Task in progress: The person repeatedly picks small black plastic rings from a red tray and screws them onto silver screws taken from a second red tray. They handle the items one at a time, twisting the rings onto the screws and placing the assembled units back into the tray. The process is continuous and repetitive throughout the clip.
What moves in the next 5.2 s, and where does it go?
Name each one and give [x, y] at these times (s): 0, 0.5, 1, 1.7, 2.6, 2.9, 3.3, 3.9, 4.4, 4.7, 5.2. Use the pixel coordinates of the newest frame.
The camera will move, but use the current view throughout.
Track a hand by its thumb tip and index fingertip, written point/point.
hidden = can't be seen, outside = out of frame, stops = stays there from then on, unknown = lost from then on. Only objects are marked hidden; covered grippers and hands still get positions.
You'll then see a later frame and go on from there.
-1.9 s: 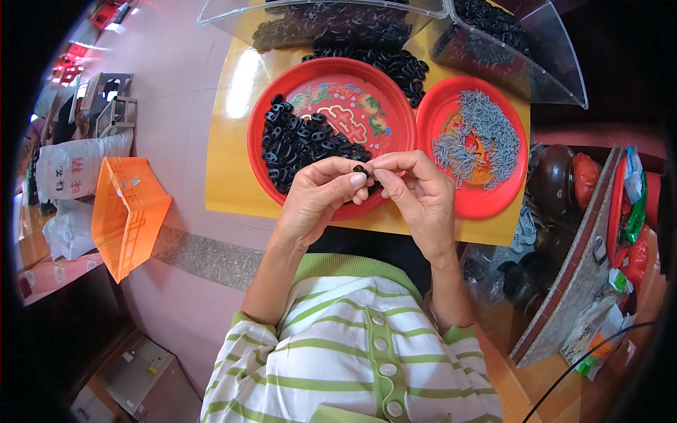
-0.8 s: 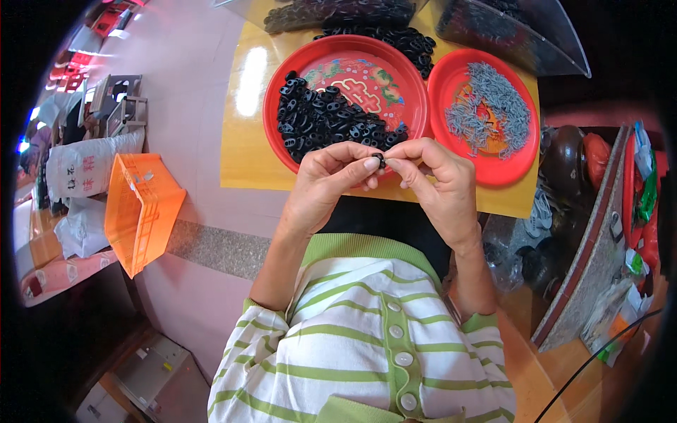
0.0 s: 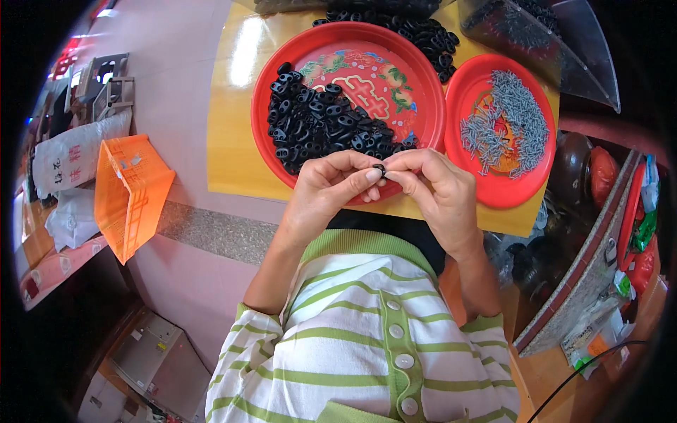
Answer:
black plastic ring: [379, 170] [361, 170] [360, 160] [365, 123] [374, 125] [384, 128] [386, 127] [405, 155] [439, 97] hidden hidden
small silver screw: [384, 173] [370, 170] [371, 161] [374, 124] hidden hidden hidden hidden hidden hidden hidden
black plastic ring: hidden hidden [344, 93] [388, 110] [386, 122] [391, 124] [391, 125] [409, 155] [442, 97] hidden hidden
left hand: [373, 173]/[380, 167] [358, 169]/[366, 165] [358, 161]/[368, 156] [359, 128]/[370, 122] [371, 130]/[379, 121] [380, 133]/[388, 126] [367, 121]/[381, 123] [394, 164]/[399, 143] [386, 132]/[388, 102] [325, 95]/[326, 81] [351, 101]/[351, 89]
right hand: [395, 176]/[400, 167] [373, 118]/[369, 106] [358, 90]/[357, 87] [405, 115]/[396, 101] [403, 128]/[395, 113] [402, 133]/[396, 116] [389, 143]/[398, 112] [407, 173]/[413, 151] [445, 111]/[445, 94] [583, 32]/[585, 23] [511, 88]/[510, 83]

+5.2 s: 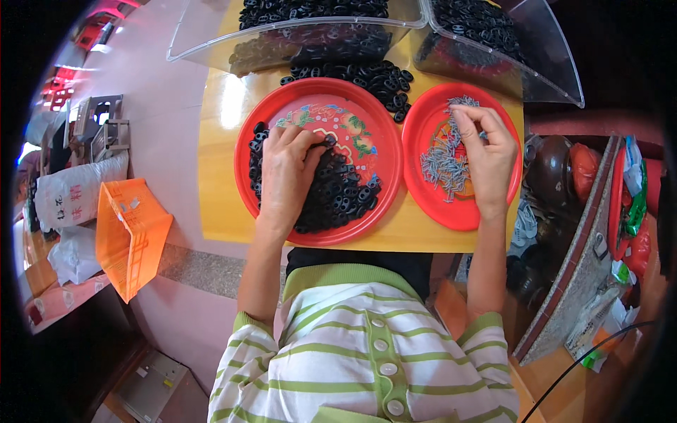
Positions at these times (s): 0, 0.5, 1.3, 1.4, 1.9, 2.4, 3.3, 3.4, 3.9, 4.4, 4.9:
black plastic ring: hidden hidden hidden hidden hidden [347, 184] [356, 188] [363, 184] [351, 188] [320, 202] [315, 177]
small silver screw: hidden hidden hidden hidden hidden [368, 190] [362, 191] [368, 188] [357, 192] [328, 205] hidden
black plastic ring: hidden hidden hidden hidden hidden hidden hidden hidden hidden [303, 147] [340, 145]
left hand: [318, 151]/[317, 140] [326, 146]/[325, 137] [331, 148]/[322, 138] [331, 147]/[321, 136] [327, 148]/[328, 135] [339, 184]/[350, 174] [350, 194]/[361, 189] [355, 189]/[366, 185] [344, 191]/[355, 188] [315, 207]/[325, 201] [309, 183]/[320, 178]
right hand: [461, 115]/[461, 110] [456, 138]/[457, 134] [440, 141]/[444, 142] [441, 150]/[441, 146] [420, 175]/[418, 169] [383, 192]/[378, 181] [370, 194]/[366, 187] [378, 191]/[373, 182] [366, 191]/[363, 184] [313, 151]/[320, 141] [350, 144]/[341, 138]

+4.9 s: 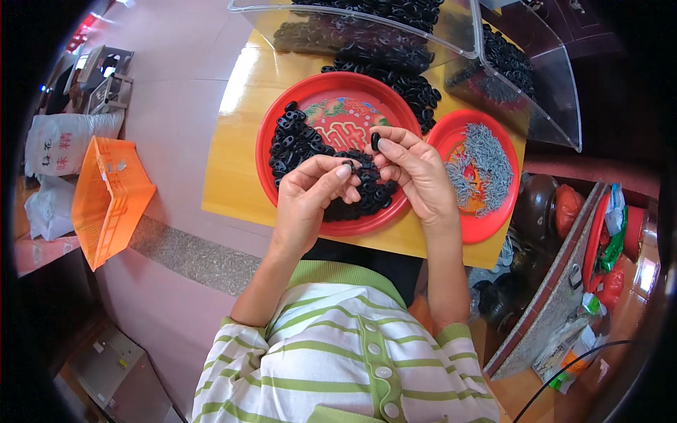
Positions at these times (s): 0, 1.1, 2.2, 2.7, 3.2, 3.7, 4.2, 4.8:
black plastic ring: [348, 164] [372, 164] [374, 163] [375, 160] [387, 170] [385, 182] [390, 209] hidden
black plastic ring: [376, 141] [388, 163] [384, 163] [379, 160] [391, 167] [388, 179] [392, 208] hidden
left hand: [342, 169]/[351, 166] [364, 166]/[371, 165] [367, 167]/[377, 164] [361, 161]/[374, 165] [366, 171]/[372, 148] [374, 194]/[375, 167] [379, 217]/[381, 202] [410, 294]/[416, 285]
right hand: [386, 141]/[376, 134] [399, 172]/[393, 157] [395, 171]/[390, 155] [384, 176]/[388, 153] [388, 187]/[398, 160] [387, 199]/[395, 171] [394, 222]/[400, 202] [560, 87]/[581, 74]

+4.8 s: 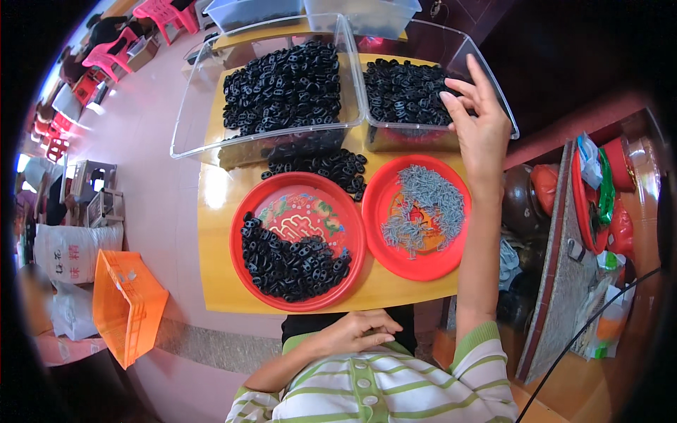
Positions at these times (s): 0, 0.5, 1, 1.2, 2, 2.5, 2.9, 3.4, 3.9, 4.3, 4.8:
left hand: [391, 340]/[397, 330] [352, 321]/[351, 321] [355, 325]/[351, 324] [355, 329]/[348, 326] [361, 389]/[375, 378] outside outside outside outside outside unknown
right hand: [448, 95]/[466, 64] outside/[317, 422] outside outside outside outside outside outside outside outside outside

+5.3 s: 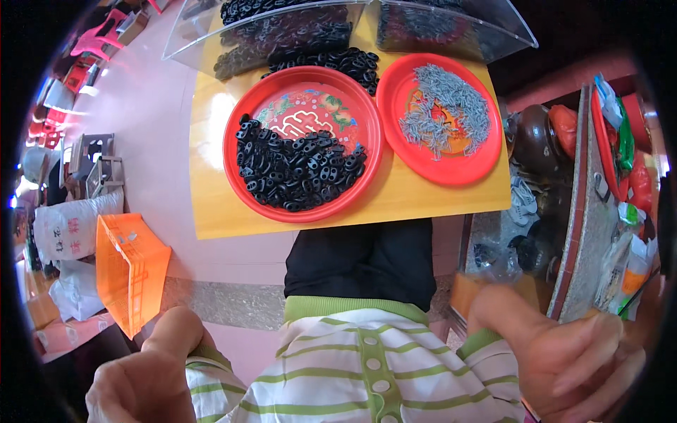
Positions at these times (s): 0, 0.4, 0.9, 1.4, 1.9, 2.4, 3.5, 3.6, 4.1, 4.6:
heap of black plastic rings: [295, 168] [295, 168] [295, 162] [295, 153] [303, 157] [312, 158] [311, 161] [305, 160] [309, 161] [301, 154]

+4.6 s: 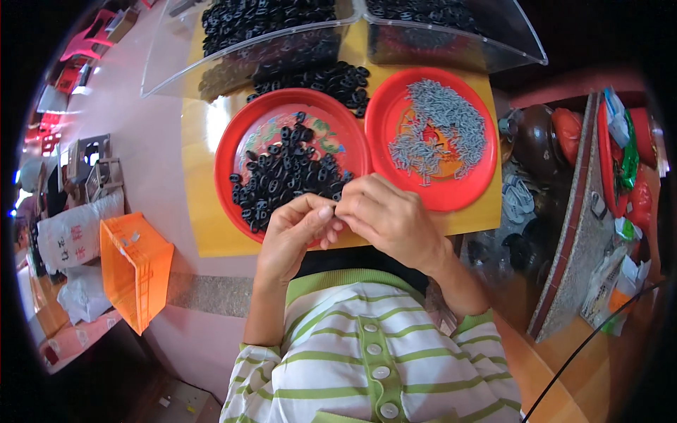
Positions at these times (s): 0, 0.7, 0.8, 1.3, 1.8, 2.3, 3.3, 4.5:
black plastic ring: [332, 208] [363, 219] [364, 223] [384, 239] [380, 243] [369, 201] [370, 201] [337, 218]
small silver screw: hidden hidden hidden hidden hidden [388, 179] [376, 204] [346, 220]
left hand: [324, 207]/[334, 208] [360, 222]/[361, 219] [364, 227]/[365, 224] [382, 242]/[382, 240] [379, 248]/[380, 244] [361, 206]/[368, 200] [364, 205]/[372, 201] [336, 222]/[339, 219]
right hand: [350, 215]/[352, 209] outside [408, 380]/[409, 373] [411, 125]/[415, 123] [412, 120]/[413, 114] [401, 179]/[394, 167] [383, 205]/[380, 198] [345, 178]/[343, 169]

